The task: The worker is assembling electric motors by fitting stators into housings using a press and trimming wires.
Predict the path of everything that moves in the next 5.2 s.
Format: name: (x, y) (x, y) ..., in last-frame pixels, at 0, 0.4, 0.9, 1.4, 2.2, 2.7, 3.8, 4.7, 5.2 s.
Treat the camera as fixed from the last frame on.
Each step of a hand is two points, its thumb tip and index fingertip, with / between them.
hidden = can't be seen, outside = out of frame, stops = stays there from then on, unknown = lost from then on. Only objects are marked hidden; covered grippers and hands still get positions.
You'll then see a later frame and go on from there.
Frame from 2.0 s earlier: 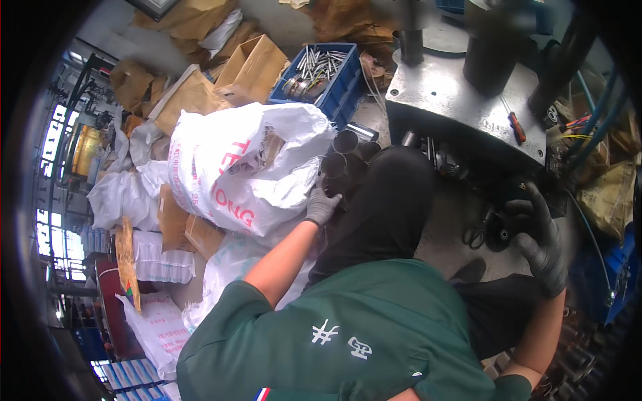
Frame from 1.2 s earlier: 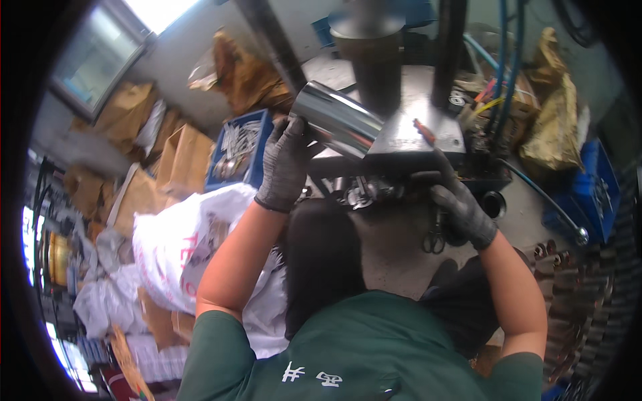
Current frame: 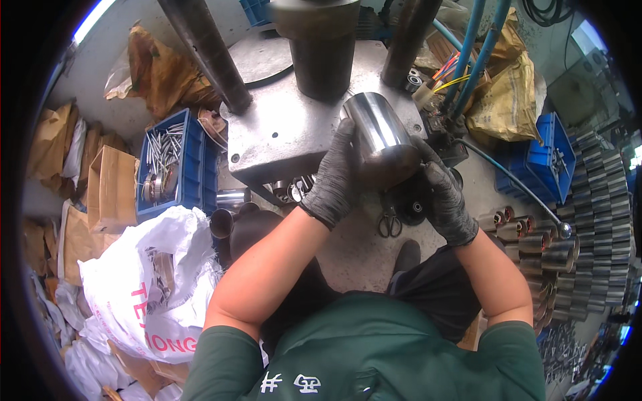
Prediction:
shiny steel motor housing: (380, 138) (381, 142) (396, 146) (405, 170) (348, 144) (273, 120) (305, 121) stops
dark metal rod: hidden hidden hidden hidden hidden hidden (338, 197) (336, 155) (338, 156)
left hand: (343, 118)/(383, 131) (390, 165)/(367, 112) (410, 200)/(371, 117) (392, 167)/(387, 139) (313, 113)/(312, 97) (246, 103)/(248, 97) (289, 81)/(286, 86) (292, 81)/(292, 88) (297, 85)/(295, 90)
right hand: (433, 164)/(413, 138) (433, 171)/(416, 139) (437, 183)/(428, 146) (448, 206)/(420, 155) (383, 184)/(383, 140) (319, 207)/(314, 195) (333, 209)/(335, 215) (331, 167)/(333, 178) (335, 173)/(339, 180)

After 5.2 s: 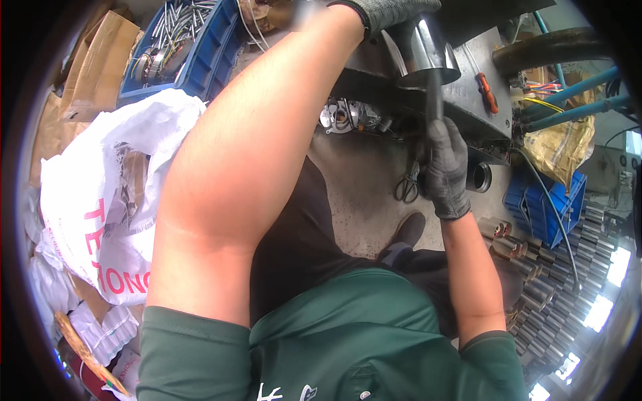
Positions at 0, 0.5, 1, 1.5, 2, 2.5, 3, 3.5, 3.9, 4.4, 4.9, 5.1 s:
shiny steel motor housing: (421, 48) (426, 56) (419, 57) (413, 31) (443, 29) (527, 142) (520, 145) (511, 141) (519, 152) (552, 155) (548, 155) (510, 59)
dark metal rod: (434, 105) (428, 109) (394, 147) hidden hidden hidden hidden hidden hidden hidden hidden hidden
press lever with ball knob: (558, 213) (558, 213) (558, 213) (558, 213) (558, 213) (558, 213) (558, 213) (558, 213) (558, 213) (551, 214) (560, 180) (562, 170)
left hand: (439, 5)/(420, 8) (446, 9)/(430, 12) (437, 12)/(411, 5) outside outside (508, 59)/(507, 67) (537, 115)/(499, 64) (529, 145)/(508, 104) (541, 176)/(518, 110) (525, 191)/(556, 92) (535, 158)/(580, 86) (528, 122)/(516, 60)
right hand: (426, 123)/(416, 131) (429, 128)/(417, 135) (394, 157)/(386, 165) (324, 141)/(325, 135) (375, 164)/(371, 132) (587, 200)/(547, 140) (548, 188)/(508, 129) (506, 188)/(519, 123) (504, 204)/(536, 132) (579, 268)/(589, 263) (627, 211)/(627, 209) (636, 200)/(636, 198)

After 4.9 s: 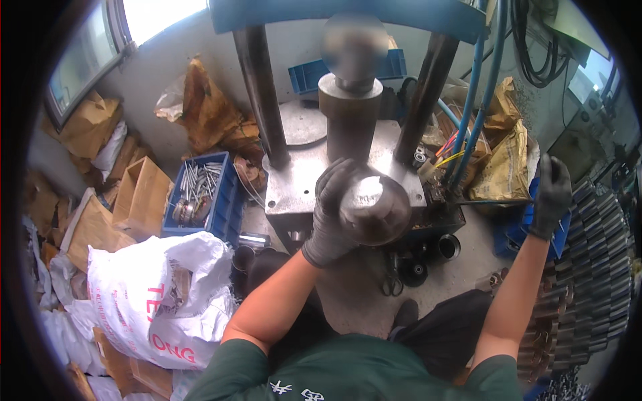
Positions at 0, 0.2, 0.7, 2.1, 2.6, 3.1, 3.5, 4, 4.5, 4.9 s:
shiny steel motor housing: (373, 208) (342, 175) (277, 54) (343, 15) (353, 9) (342, 13) (351, 22) (354, 28) stops
press lever with ball knob: (499, 202) (494, 193) (488, 194) (488, 200) (494, 200) (485, 217) (478, 253) (480, 250) stops
left hand: (385, 213)/(351, 167) (372, 198)/(352, 170) (291, 61)/(290, 61) (360, 24)/(339, 14) (371, 27)/(345, 14) (360, 46)/(333, 33) (364, 59)/(342, 44) (367, 59)/(343, 43) (371, 60)/(343, 40) (373, 61)/(345, 42)
right hand: (547, 160)/(550, 158) (547, 142)/(550, 140) (549, 145)/(549, 143) (542, 150)/(538, 147) (538, 153)/(537, 143) (522, 221)/(518, 206) (486, 305)/(492, 304) (488, 296)/(495, 298) (491, 294)/(496, 285) (493, 294)/(497, 287)

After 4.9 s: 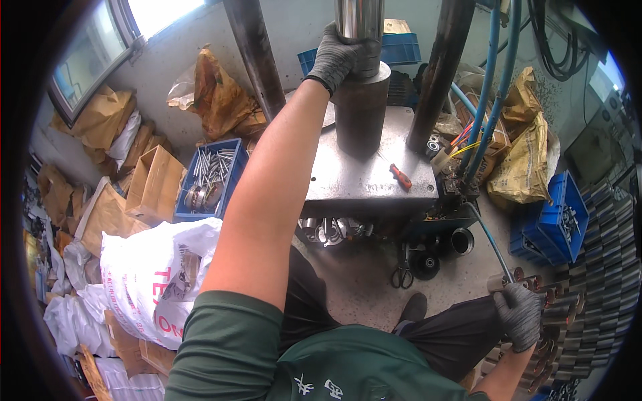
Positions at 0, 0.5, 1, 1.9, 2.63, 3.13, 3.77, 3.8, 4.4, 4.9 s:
shiny steel motor housing: (359, 16) (361, 15) (360, 13) (358, 23) (362, 38) (366, 47) stops
press lever with ball knob: (494, 246) (516, 191) (493, 246) (492, 245) (496, 245) (496, 240) stops
left hand: (379, 44)/(350, 26) (376, 41)/(348, 28) (371, 35)/(355, 26) (368, 38)/(348, 32) (371, 34)/(353, 31) (374, 35)/(358, 33) stops
right hand: (500, 297)/(505, 290) (557, 147)/(558, 133) (494, 302)/(499, 300) (497, 302)/(497, 297) (505, 294)/(502, 285) (508, 292)/(505, 283) (513, 284)/(508, 275) (512, 285)/(508, 277) (513, 284)/(509, 276) (519, 279)/(514, 267)

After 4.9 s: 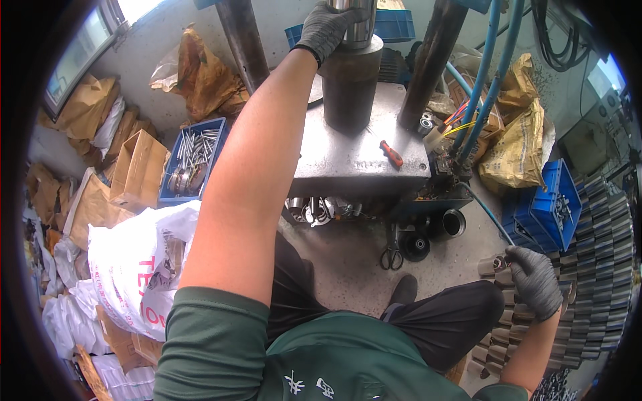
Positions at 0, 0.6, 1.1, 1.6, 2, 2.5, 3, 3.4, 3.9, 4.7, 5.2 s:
shiny steel motor housing: (354, 18) (352, 10) (348, 17) (321, 119) (328, 115) (278, 94) (291, 92) (335, 115) (384, 170) (386, 179) (386, 181)
press lever with ball knob: (493, 220) (513, 189) (518, 163) (506, 205) (490, 217) stops
dull gray metal support sleeve: (357, 43) (357, 43) (354, 57) (353, 136) (359, 136) (353, 118) (362, 22) (338, 25) hidden hidden hidden
left hand: (365, 11)/(348, 7) (363, 11)/(342, 3) (369, 31)/(344, 17) (323, 116)/(332, 112) (330, 111)/(338, 109) (278, 94)/(285, 89) (288, 93)/(299, 86) (327, 113)/(346, 100) (390, 171)/(389, 159) (391, 179)/(394, 168) (391, 181)/(394, 169)
right hand: (515, 265)/(510, 252) (562, 161)/(562, 147) (544, 104)/(551, 89) (540, 193)/(555, 163) (385, 174)/(390, 120) (371, 149)/(381, 99) (363, 40)/(394, 22) (381, 130)/(387, 104) (396, 201)/(415, 150) (392, 199)/(413, 163) (398, 215)/(412, 167)

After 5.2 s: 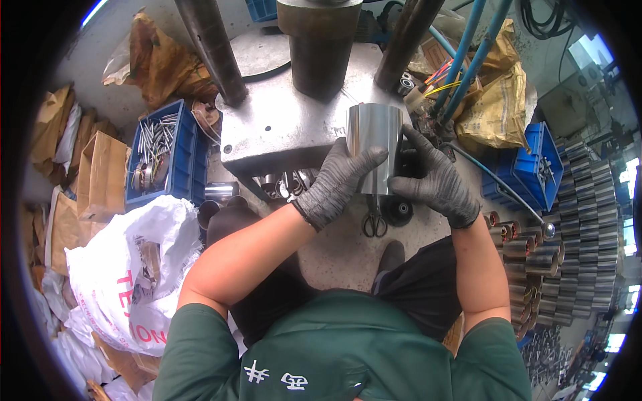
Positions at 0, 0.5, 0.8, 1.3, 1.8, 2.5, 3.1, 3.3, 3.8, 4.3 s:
shiny steel motor housing: (373, 148) (373, 152) (370, 154) (373, 153) (373, 152) (373, 153) (370, 155) (371, 156) (370, 160) (379, 178)
left hand: (382, 149)/(380, 134) (381, 151)/(377, 139) (377, 153)/(374, 139) (378, 148)/(380, 146) (379, 150)/(380, 143) (379, 152)/(378, 143) (376, 151)/(378, 147) (375, 150)/(380, 150) (374, 156)/(371, 154) (378, 194)/(372, 158)
right hand: (391, 187)/(400, 131) (392, 186)/(400, 134) (388, 192)/(401, 137) (389, 174)/(403, 134) (392, 182)/(400, 137) (393, 184)/(401, 138) (382, 176)/(397, 144) (388, 171)/(400, 145) (379, 179)/(397, 154) (417, 157)/(407, 173)

